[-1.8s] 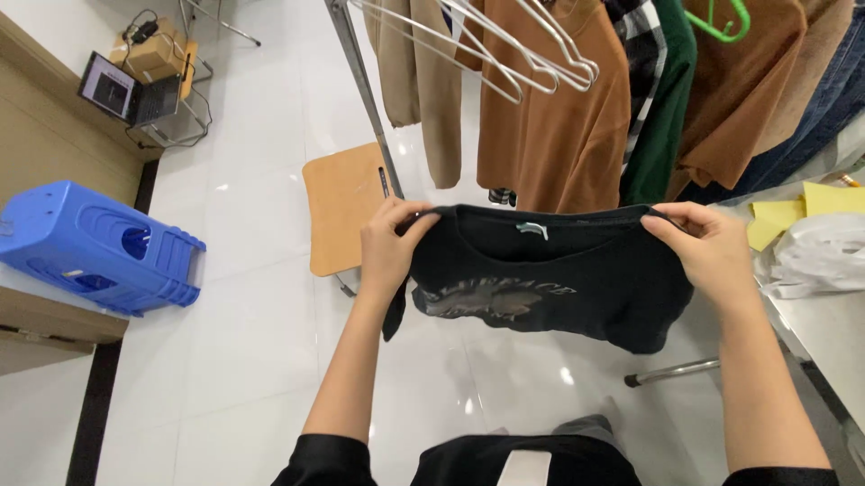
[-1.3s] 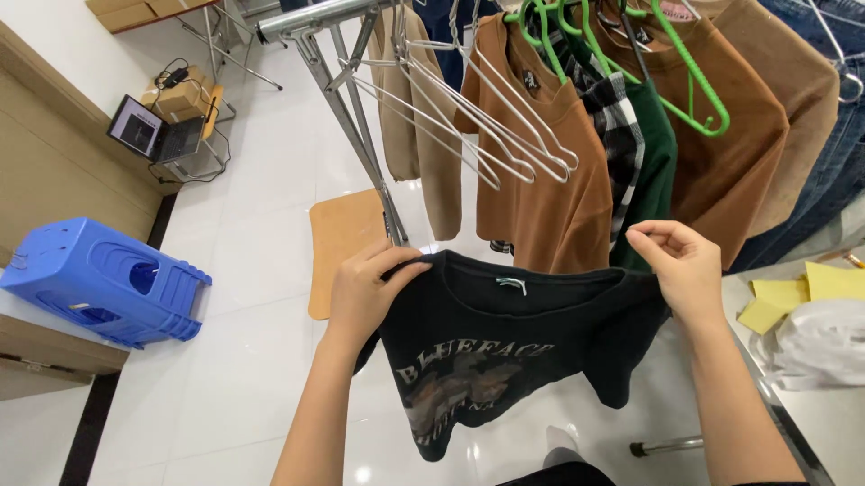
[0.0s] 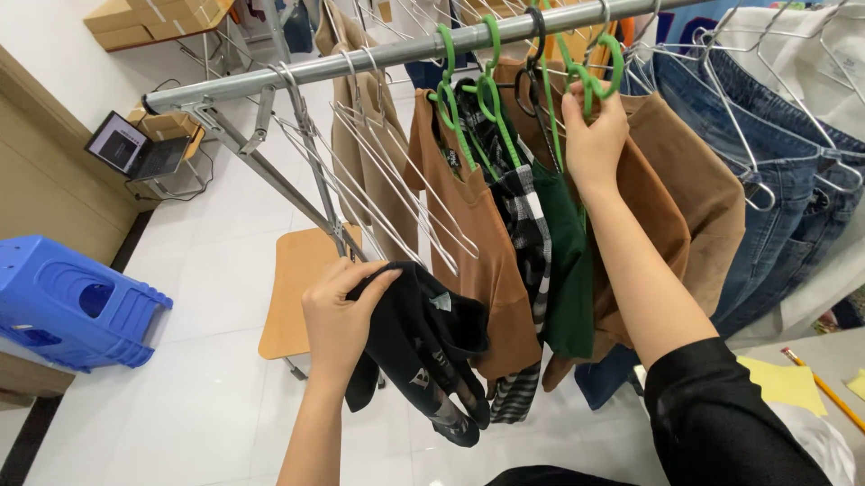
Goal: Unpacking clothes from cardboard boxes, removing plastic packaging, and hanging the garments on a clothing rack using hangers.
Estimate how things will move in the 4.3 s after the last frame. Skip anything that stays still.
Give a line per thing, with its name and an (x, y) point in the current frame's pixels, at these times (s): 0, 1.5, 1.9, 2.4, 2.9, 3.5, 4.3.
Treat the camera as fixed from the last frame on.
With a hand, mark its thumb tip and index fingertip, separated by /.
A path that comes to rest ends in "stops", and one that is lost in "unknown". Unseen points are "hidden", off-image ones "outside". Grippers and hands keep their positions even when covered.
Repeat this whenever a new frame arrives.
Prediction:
black printed T-shirt: (419, 337) outside outside outside outside outside outside
green plastic hanger: (584, 115) outside (382, 464) (345, 430) (316, 434) (327, 451) outside
left hand: (392, 271)/(392, 271) (409, 455)/(405, 442) outside/(280, 485) outside outside outside outside
right hand: (571, 94)/(573, 93) (610, 426)/(605, 458) (434, 393)/(447, 426) (411, 360)/(422, 367) (398, 356)/(412, 386) (407, 351)/(417, 361) (282, 421)/(295, 410)

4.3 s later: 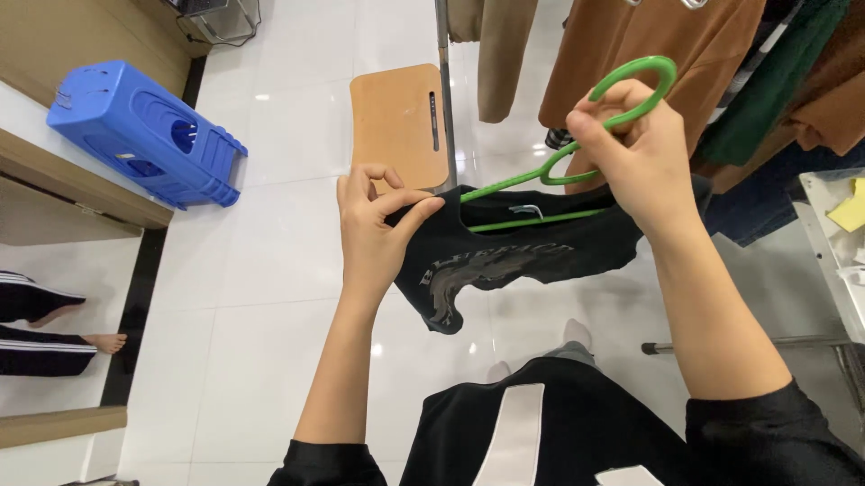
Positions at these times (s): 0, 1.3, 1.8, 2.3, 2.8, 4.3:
black printed T-shirt: (520, 250) (529, 251) (523, 263) (673, 307) (706, 189) outside
green plastic hanger: (561, 175) (530, 183) (542, 181) (649, 163) (736, 10) outside
left hand: (437, 197)/(436, 202) (466, 195)/(446, 210) (473, 178)/(472, 181) (586, 152)/(582, 136) (543, 112)/(559, 127) outside
right hand: (573, 115)/(580, 109) (535, 143)/(522, 115) (648, 245)/(645, 238) (758, 299)/(728, 270) (774, 140)/(759, 113) outside

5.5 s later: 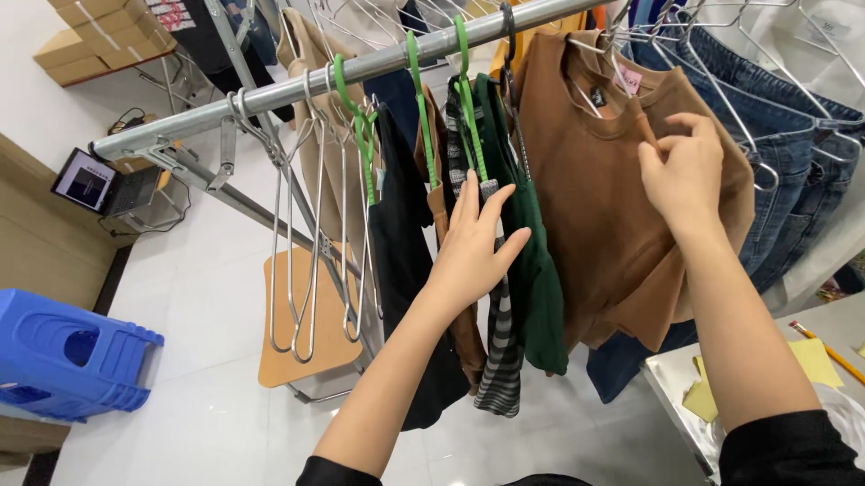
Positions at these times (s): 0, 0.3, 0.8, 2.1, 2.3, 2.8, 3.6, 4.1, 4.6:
black printed T-shirt: (403, 270) (403, 270) (403, 270) (451, 310) (462, 314) (463, 303) (468, 263) (461, 311) (461, 311)
green plastic hanger: (362, 142) (362, 142) (362, 142) (411, 124) (418, 113) (433, 106) (442, 141) hidden hidden
rust-brown T-shirt on green hanger: (443, 243) (443, 243) (443, 243) (480, 267) (487, 264) (496, 258) (491, 234) outside outside
black-and-white plaid shirt on green hanger: (496, 270) (491, 272) (509, 234) outside stops
dark green top on black hanger: (537, 263) (524, 272) (577, 244) outside stops
left hand: (525, 232)/(511, 188) (493, 224)/(486, 163) (539, 201)/(531, 137) (430, 215)/(455, 182) (438, 207)/(466, 172) (447, 195)/(475, 160) (466, 320)/(453, 259) outside/(515, 485) outside
right hand: (644, 148)/(650, 148) (507, 194)/(514, 148) (584, 166)/(585, 129) (465, 181)/(464, 128) (470, 175)/(470, 123) (476, 175)/(476, 120) (500, 296)/(503, 266) outside/(518, 463) outside

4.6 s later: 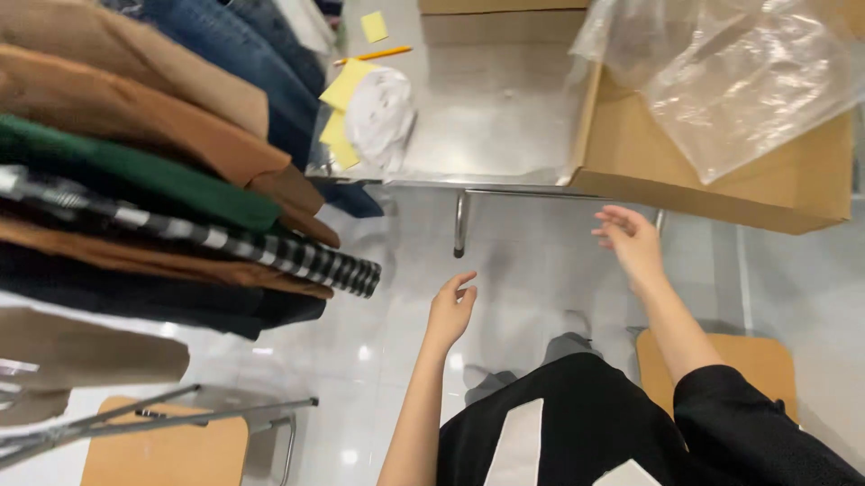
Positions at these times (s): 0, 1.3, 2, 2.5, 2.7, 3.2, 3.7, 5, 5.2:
clear plastic zip bag: (737, 74) (787, 30) (790, 87) (766, 113) (759, 116) (785, 113) (776, 119) (766, 150) (772, 135)
left hand: (471, 288)/(474, 273) (698, 83)/(628, 121) (630, 127)/(610, 123) (604, 154)/(611, 166) (605, 158)/(603, 166) (553, 133)/(558, 148) (603, 140)/(606, 145) (627, 123)/(609, 140) (611, 130)/(604, 142)
right hand: (605, 228)/(603, 210) (826, 147)/(849, 113) outside (841, 160)/(828, 175) (856, 151)/(828, 185) outside outside outside outside

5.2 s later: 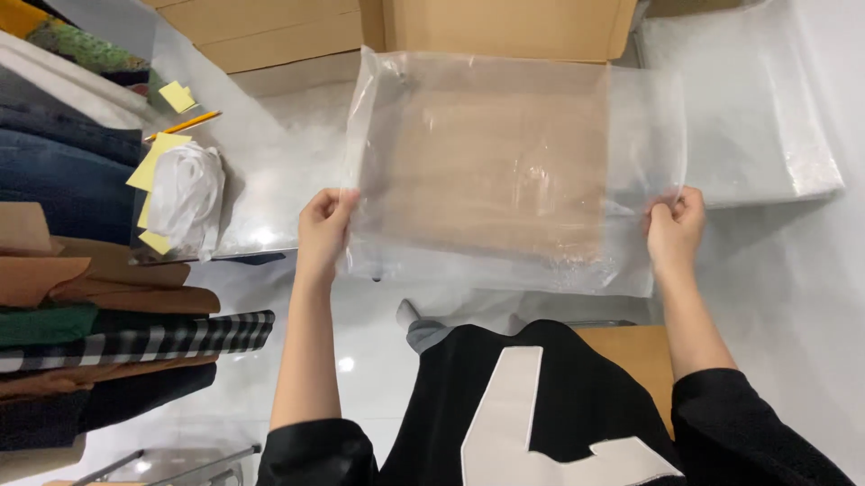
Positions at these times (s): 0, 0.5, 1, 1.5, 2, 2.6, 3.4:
clear plastic zip bag: (514, 175) (493, 211) (494, 204) (487, 174) (483, 200) (473, 226) (475, 268)
left hand: (356, 194)/(357, 204) (330, 198)/(327, 195) (324, 142)/(330, 153) (344, 95)/(315, 65) (509, 283)/(498, 302) (575, 345)/(581, 352) (549, 390)/(554, 402)
right hand: (658, 211)/(660, 198) (641, 166)/(643, 150) (638, 169)/(633, 181) (641, 169)/(629, 173) (630, 177)/(625, 178) (615, 258)/(607, 261) (586, 315)/(577, 318)

